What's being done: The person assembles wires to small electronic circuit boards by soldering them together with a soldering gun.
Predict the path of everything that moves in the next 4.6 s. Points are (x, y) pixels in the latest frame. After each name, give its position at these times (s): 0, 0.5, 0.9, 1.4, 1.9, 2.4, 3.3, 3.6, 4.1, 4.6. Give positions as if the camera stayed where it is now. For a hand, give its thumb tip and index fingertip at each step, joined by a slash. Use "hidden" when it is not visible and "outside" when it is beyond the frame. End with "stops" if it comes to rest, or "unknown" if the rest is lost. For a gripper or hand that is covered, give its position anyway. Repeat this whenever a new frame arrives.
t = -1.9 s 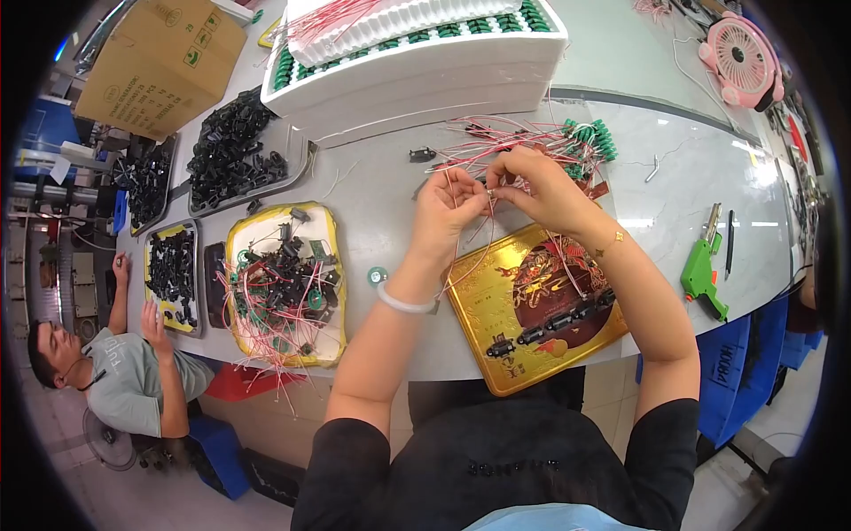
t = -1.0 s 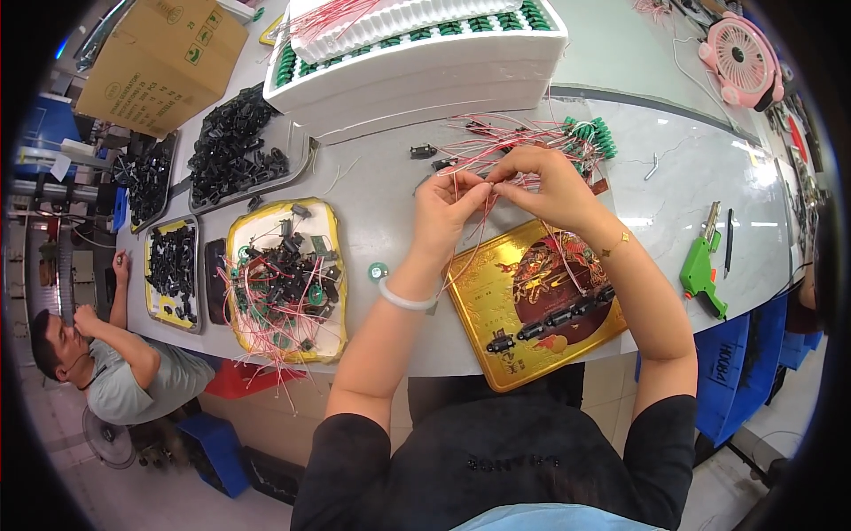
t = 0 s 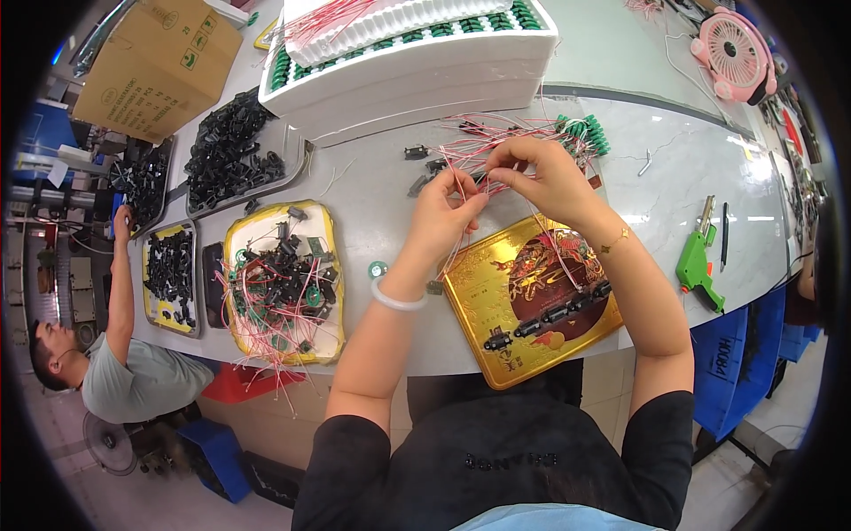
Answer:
wired circuit board with green speaker: (448, 255) (394, 261) (405, 259) (387, 262) (312, 278) (356, 383) (359, 236) (361, 209) stops
left hand: (486, 198)/(475, 195) (435, 203)/(450, 190) (432, 200)/(451, 201) (413, 203)/(421, 200) (296, 154)/(352, 212) (225, 354)/(315, 421) (427, 324)/(426, 314) (375, 314)/(394, 299) (456, 217)/(455, 173) (571, 128)/(573, 111)
right hand: (501, 177)/(497, 169) (505, 190)/(492, 166) (470, 174)/(462, 162) (482, 138)/(479, 137) (534, 176)/(521, 169) (463, 284)/(434, 269) (364, 217)/(359, 195) (427, 198)/(411, 169) (582, 184)/(575, 154) (596, 161)/(586, 142)

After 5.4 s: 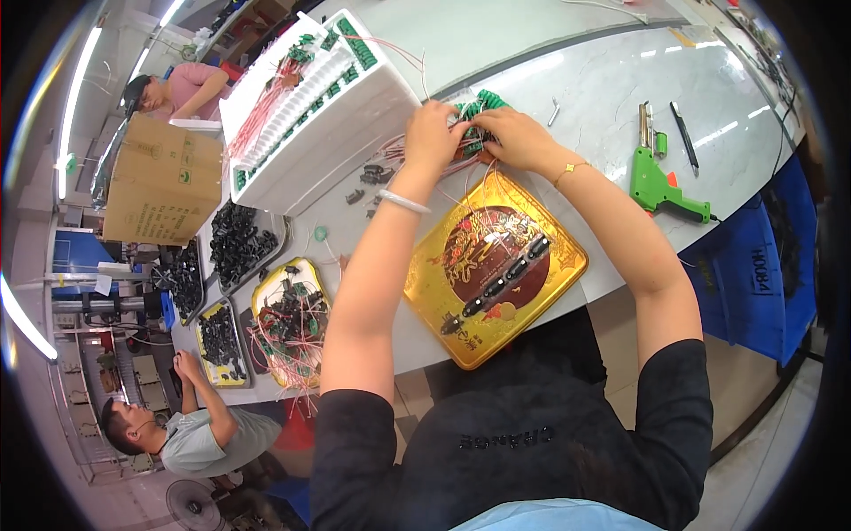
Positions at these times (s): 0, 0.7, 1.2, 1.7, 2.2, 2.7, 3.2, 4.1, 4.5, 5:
bundle of wired speakers and boards: (471, 126) (469, 116) (459, 122) (471, 123) (479, 117) (473, 112) (481, 112) (493, 22) (513, 30) (515, 41)
wired circuit board with green speaker: hidden (439, 81) (421, 99) (410, 84) (320, 81) (347, 97) (352, 114) (253, 192) (252, 191) (229, 190)
wired circuit board with green speaker: hidden hidden hidden hidden hidden hidden hidden (291, 201) (294, 199) (269, 204)
wired circuit board with green speaker: hidden hidden hidden hidden (422, 109) (422, 109) (421, 165) (356, 191) (355, 213) (335, 209)
left hand: (467, 126)/(458, 116) (436, 76)/(441, 75) (429, 96)/(428, 94) (409, 84)/(406, 82) (314, 85)/(311, 85) (342, 98)/(344, 93) (349, 121)/(353, 128) (230, 167)/(240, 169) (226, 164)/(241, 159) (199, 157)/(210, 155)
right hand: (493, 142)/(479, 126) (483, 103)/(481, 81) (457, 103)/(434, 76) (484, 99)/(457, 81) (509, 97)/(497, 91) (442, 88)/(447, 73) (489, 139)/(456, 114) (504, 19)/(499, 16) (523, 40)/(514, 32) (476, 100)/(471, 92)

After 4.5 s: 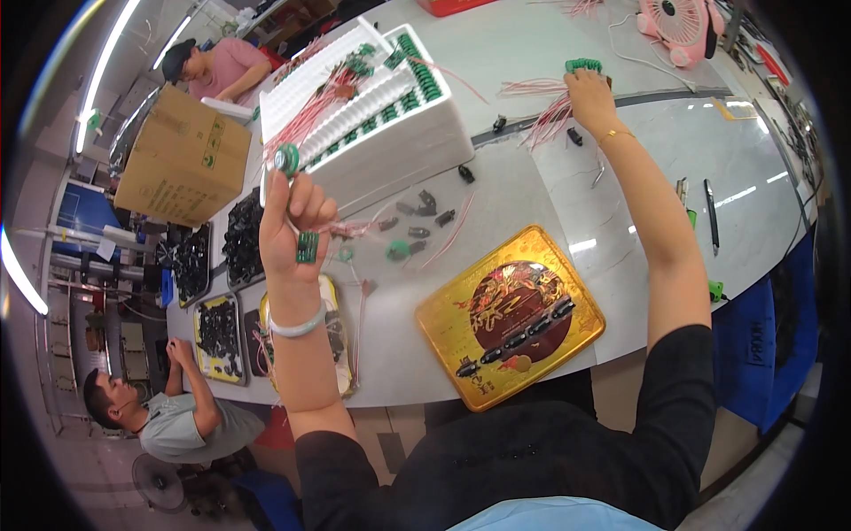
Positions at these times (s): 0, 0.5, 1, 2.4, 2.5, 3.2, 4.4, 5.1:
wired circuit board with green speaker: (299, 212) (272, 215) (266, 224) (237, 235) (241, 230) (276, 217) (294, 212) (340, 210)
wired circuit board with green speaker: (343, 231) (321, 232) (312, 241) (318, 225) (324, 225) (336, 231) (500, 139) (498, 144)
wired circuit board with green speaker: (398, 250) (381, 246) (360, 254) (446, 161) (456, 152) (560, 154) (570, 168) (570, 168)
left hand: (273, 176)/(293, 175) (247, 165)/(261, 166) (243, 178)/(255, 182) (201, 169)/(225, 161) (208, 168)/(231, 161) (252, 165)/(269, 152) (265, 173)/(278, 164) (318, 154)/(337, 153)
right hand: (579, 94)/(572, 83) (525, 148)/(521, 138) (515, 147)/(522, 137) (441, 174)/(433, 160) (451, 156)/(440, 145) (552, 146)/(553, 146) (508, 125)/(507, 125) (499, 139)/(511, 124)

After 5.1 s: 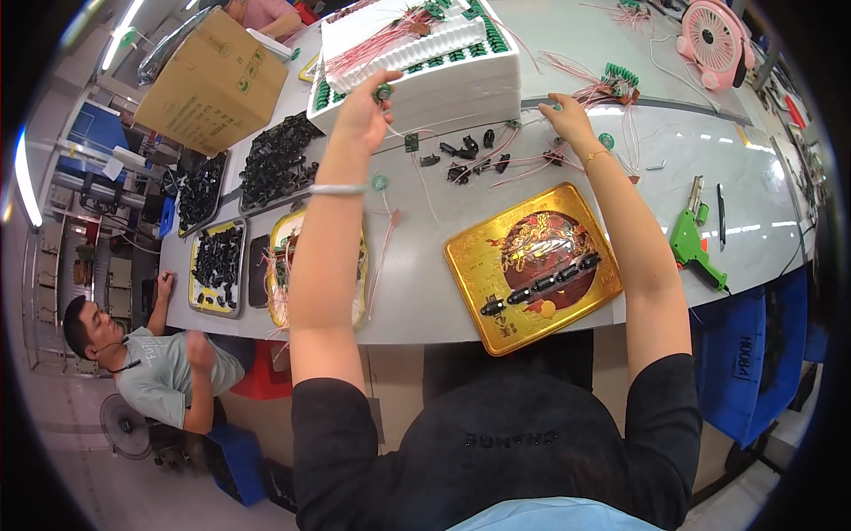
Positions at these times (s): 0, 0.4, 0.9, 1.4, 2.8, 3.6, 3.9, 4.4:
green soldering gun: (687, 240) (687, 240) (691, 240) (704, 280) (627, 348) (706, 332) (711, 349) (592, 374)
wired circuit board with green speaker: (392, 212) (392, 212) (392, 212) (392, 212) (392, 212) (375, 210) (369, 287) (511, 384)
wired circuit board with green speaker: (399, 126) (437, 144) (451, 160) stops
left hand: (387, 73)/(404, 77) (432, 128)/(442, 124) (439, 133)/(439, 120) (583, 307)/(595, 279) (610, 376)/(613, 346) (352, 204)/(347, 196) (339, 296)/(354, 277) (511, 384)/(527, 351)
right hand: (545, 107)/(556, 97) (600, 198)/(597, 170) (701, 278)/(707, 238) (705, 305)/(733, 264) (629, 336)/(653, 303) (676, 355)/(685, 303) (684, 376)/(691, 311) (548, 397)/(554, 350)

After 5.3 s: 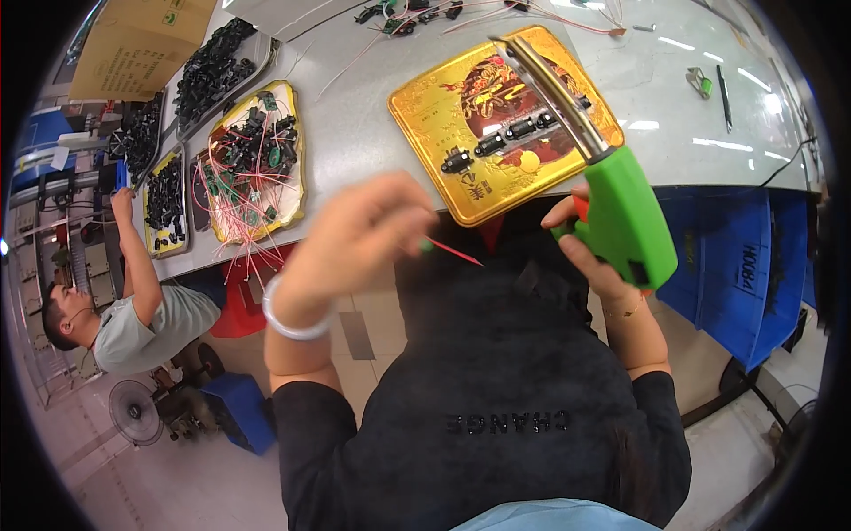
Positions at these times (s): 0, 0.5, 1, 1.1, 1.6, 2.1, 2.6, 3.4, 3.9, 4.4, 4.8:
green soldering gun: (625, 212) (633, 153) (639, 222) (620, 236) (590, 211) (622, 250) (621, 257) (611, 255) (602, 258) stops
gold tin with black fixtures: (505, 123) (505, 107) (497, 91) (497, 91) (482, 105) (471, 112) stops
wired circuit board with green speaker: (423, 244) (404, 109) (428, 115) (436, 119) (383, 154) (396, 154) (392, 158) (379, 163) stops
left hand: (426, 212)/(427, 218) (433, 105)/(435, 111) (458, 123)/(454, 128) (464, 128)/(459, 130) (452, 138)/(448, 140) (459, 145)/(455, 147) (464, 155)/(454, 155) stops
right hand: (559, 241)/(564, 186) (583, 202)/(587, 136) (600, 250)/(595, 205) (583, 261)/(579, 219) (542, 246)/(552, 200) (592, 256)/(584, 233) (593, 254)/(589, 246) (570, 276)/(576, 246) (570, 253)/(570, 245) (556, 263)/(558, 250) (556, 261)/(560, 253)

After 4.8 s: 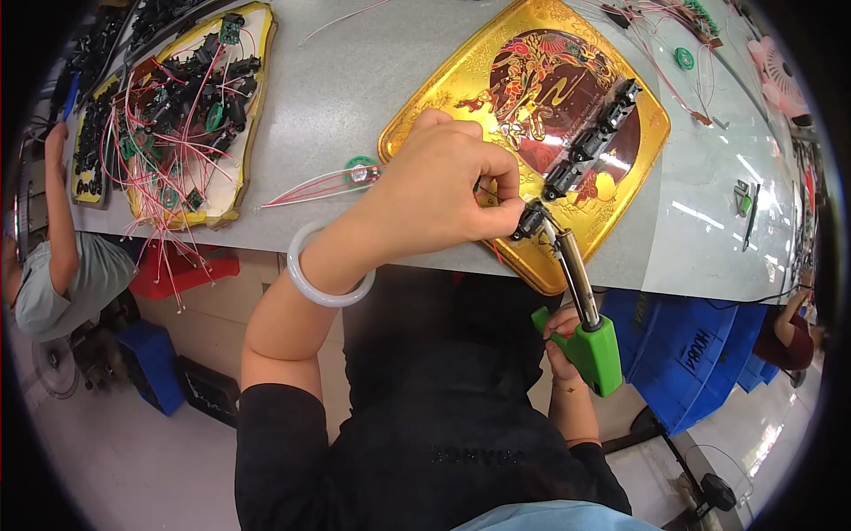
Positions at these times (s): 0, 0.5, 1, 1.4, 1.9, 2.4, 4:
green soldering gun: (596, 353) (608, 365) (618, 363) (646, 337) (619, 350) (613, 351) (610, 341)
wired circuit board with green speaker: (380, 174) (380, 174) (379, 174) (381, 174) (407, 166) (436, 158) hidden
right hand: (548, 337)/(558, 332) (557, 352)/(572, 333) (556, 362)/(585, 329) (571, 356)/(608, 306) (545, 358)/(580, 314) (537, 365)/(568, 318) (565, 322)/(573, 321)

